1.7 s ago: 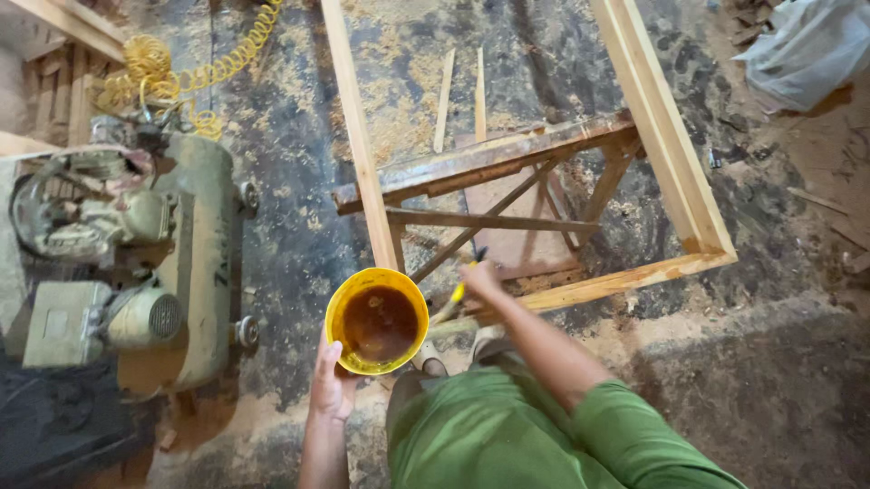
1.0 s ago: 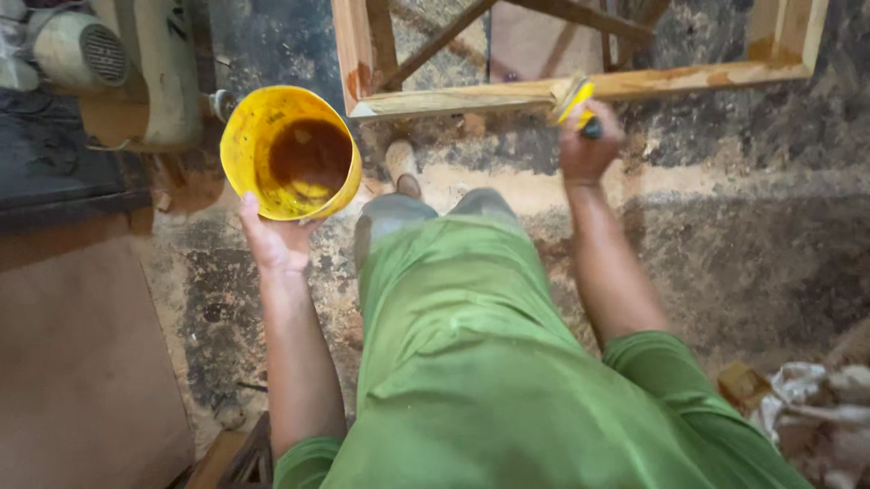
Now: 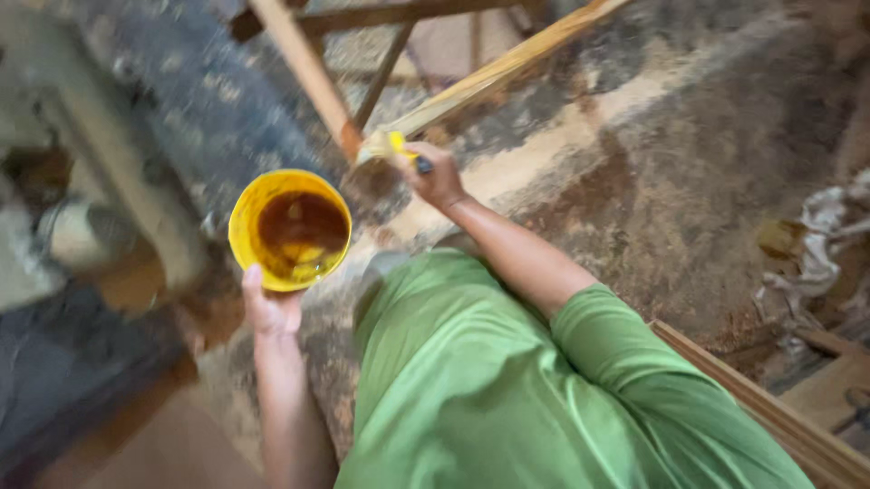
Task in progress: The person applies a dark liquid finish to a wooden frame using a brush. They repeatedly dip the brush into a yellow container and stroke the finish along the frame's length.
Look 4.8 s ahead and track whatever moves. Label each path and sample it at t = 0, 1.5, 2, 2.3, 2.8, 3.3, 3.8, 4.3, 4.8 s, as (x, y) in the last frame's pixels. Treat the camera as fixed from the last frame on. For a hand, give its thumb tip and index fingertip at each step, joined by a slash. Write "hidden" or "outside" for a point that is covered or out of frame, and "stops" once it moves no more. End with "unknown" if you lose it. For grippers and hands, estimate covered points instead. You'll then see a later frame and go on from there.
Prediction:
yellow plastic container: (290, 230) (446, 177) (460, 174) (476, 163) (470, 168) (433, 179) (414, 193) (417, 214) (376, 248)
paintbrush with yellow and black handle: (398, 147) outside (590, 0) (624, 5) (516, 138) (478, 159) (470, 174) (462, 198) (494, 125)
left hand: (252, 263)/(266, 235) (418, 206)/(427, 187) (441, 207)/(432, 186) (461, 193)/(434, 173) (456, 185)/(411, 175) (440, 197)/(368, 185) (408, 204)/(360, 190) (397, 225)/(365, 204) (354, 274)/(332, 244)
right hand: (399, 159)/(403, 146) outside (592, 20)/(590, 16) outside/(640, 3) (522, 135)/(520, 127) (490, 152)/(487, 153) (495, 162)/(490, 164) (479, 201)/(484, 194) (491, 145)/(496, 137)

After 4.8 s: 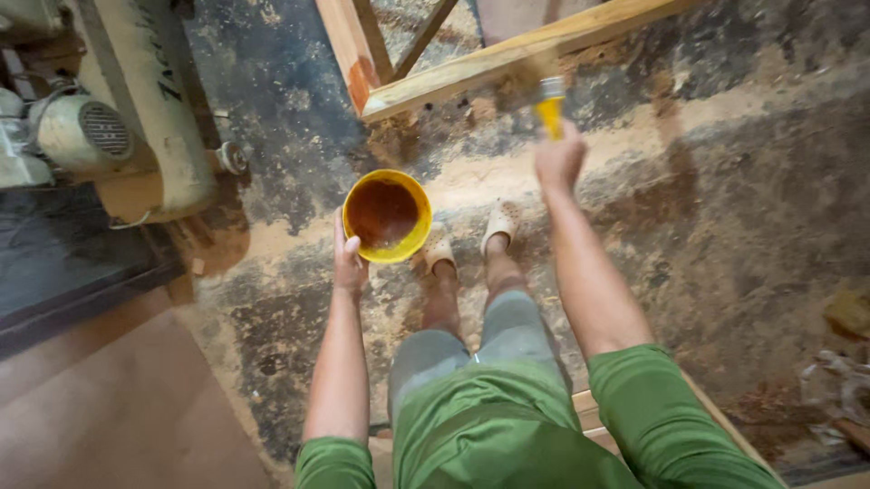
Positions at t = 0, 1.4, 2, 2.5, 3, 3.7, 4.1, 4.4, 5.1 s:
yellow plastic container: (386, 216) (364, 279) (370, 279) (342, 284) (367, 233) (444, 203) (493, 181) (521, 177) (507, 196)
paintbrush with yellow and black handle: (549, 107) (448, 133) (579, 110) (394, 153) (482, 102) (541, 101) (744, 38) (592, 83) (605, 68)
left hand: (355, 239)/(342, 201) (336, 309)/(338, 277) (342, 313)/(343, 280) (312, 317)/(323, 284) (341, 270)/(346, 236) (417, 225)/(426, 206) (468, 204)/(461, 169) (495, 194)/(484, 157) (481, 214)/(494, 207)
right hand: (540, 130)/(549, 121) (444, 158)/(437, 144) (547, 133)/(554, 123) (405, 171)/(405, 156) (479, 137)/(484, 121) (546, 115)/(547, 101) (713, 63)/(726, 47) (590, 111)/(595, 93) (604, 94)/(611, 77)

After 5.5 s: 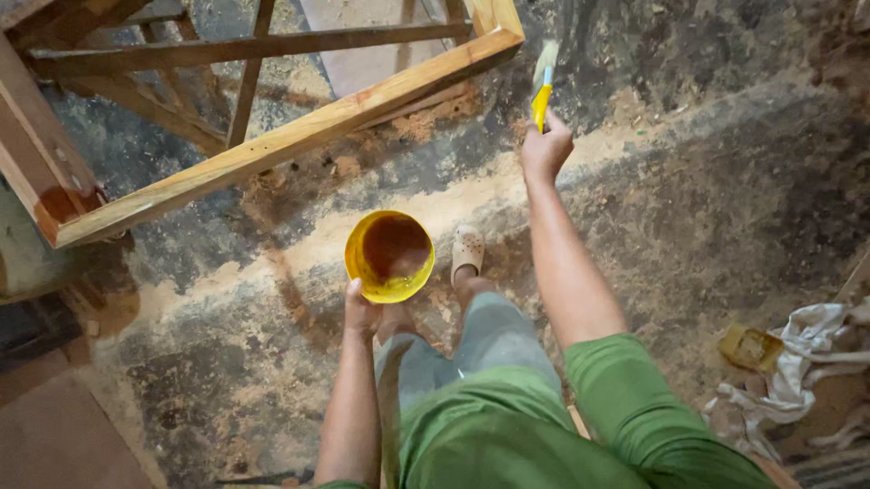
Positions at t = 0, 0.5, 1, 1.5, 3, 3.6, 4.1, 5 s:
yellow plastic container: (389, 255) (387, 264) (384, 219) (385, 212) (307, 304) (383, 213) (453, 93) outside
paintbrush with yellow and black handle: (542, 95) (426, 142) (428, 219) (427, 212) (348, 178) (592, 48) outside outside
left hand: (358, 280)/(372, 261) (355, 292)/(360, 259) (366, 241)/(340, 211) (381, 231)/(342, 192) (276, 336)/(276, 288) (356, 247)/(371, 234) (417, 138)/(397, 110) (488, 14)/(413, 62)
right hand: (526, 114)/(522, 115) (427, 159)/(431, 158) (453, 236)/(440, 227) (441, 216)/(442, 221) (362, 198)/(362, 176) (595, 74)/(609, 47) outside outside

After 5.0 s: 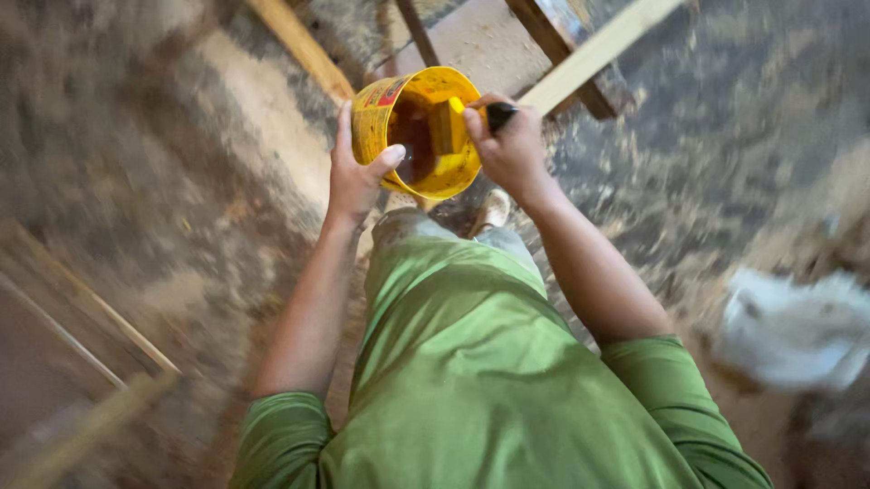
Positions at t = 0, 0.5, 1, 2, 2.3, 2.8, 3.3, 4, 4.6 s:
yellow plastic container: (417, 132) (417, 137) (347, 106) (312, 102) (312, 99) (335, 90) (342, 94) (363, 77) outside
paintbrush with yellow and black handle: (464, 121) (500, 85) (490, 49) (454, 111) (541, 46) (465, 99) (498, 77) (522, 66) outside
left hand: (398, 152)/(355, 98) (412, 160)/(348, 146) (324, 131)/(288, 109) (264, 125)/(261, 114) (265, 122)/(264, 112) (289, 108)/(281, 98) (296, 116)/(289, 102) (316, 94)/(307, 80) outside
right hand: (468, 109)/(470, 111) (508, 67)/(512, 70) (504, 11)/(507, 23) (453, 81)/(469, 87) (504, 48)/(520, 47) (466, 76)/(478, 85) (494, 55)/(507, 66) (511, 50)/(527, 58) outside

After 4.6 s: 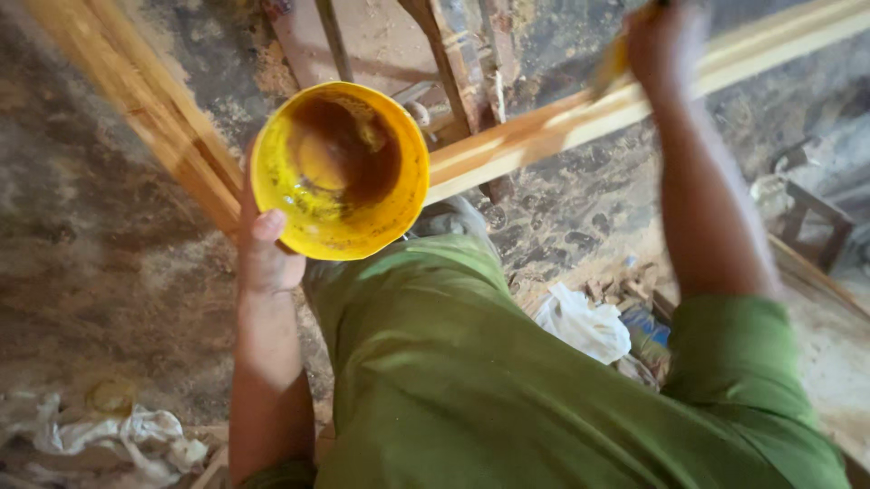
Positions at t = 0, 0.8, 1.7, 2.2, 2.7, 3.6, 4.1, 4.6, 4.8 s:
yellow plastic container: (340, 170) (351, 124) (476, 99) (369, 163) (214, 231) (438, 128) (617, 54) (643, 41) (651, 41)
paintbrush with yellow and black handle: (621, 56) (666, 45) (657, 45) (566, 88) (331, 133) (677, 35) (658, 38) outside (712, 40)
left hand: (278, 217)/(275, 126) (289, 156)/(266, 90) (440, 131)/(400, 71) (327, 230)/(321, 169) (169, 317)/(180, 243) (396, 177)/(401, 129) (596, 88)/(562, 40) (623, 66)/(568, 2) (642, 68)/outside
right hand: (595, 48)/(605, 59) (664, 21)/(668, 23) (642, 43)/(648, 28) (572, 52)/(588, 64) (333, 117)/(343, 125) outside/(708, 2) (694, 2)/(696, 22) outside (732, 35)/(740, 30)

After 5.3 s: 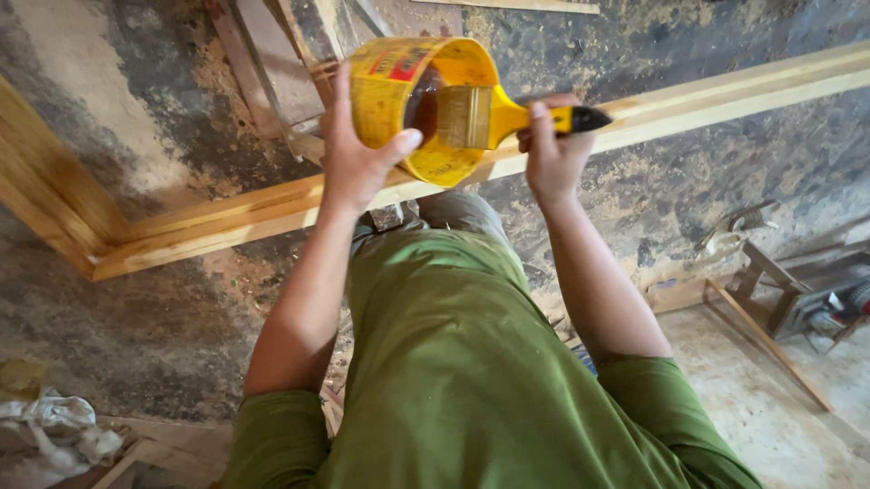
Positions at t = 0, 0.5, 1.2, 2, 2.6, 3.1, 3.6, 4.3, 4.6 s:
yellow plastic container: (424, 109) (374, 101) (355, 99) (452, 61) (656, 32) (620, 30) (659, 43) outside outside
paintbrush with yellow and black handle: (506, 118) (540, 130) (598, 86) (677, 78) (604, 48) (858, 30) (761, 56) (696, 32) outside
left hand: (418, 136)/(343, 56) (337, 133)/(295, 63) (302, 146)/(277, 75) (419, 98)/(382, 30) (643, 61)/outside (598, 54)/outside (646, 55)/outside (857, 11)/outside outside
right hand: (536, 104)/(536, 108) (568, 103)/(569, 113) (626, 57)/(621, 68) (694, 49)/(700, 61) (620, 26)/(625, 36) outside/(869, 3) (780, 22)/(787, 36) (716, 14)/(717, 18) outside

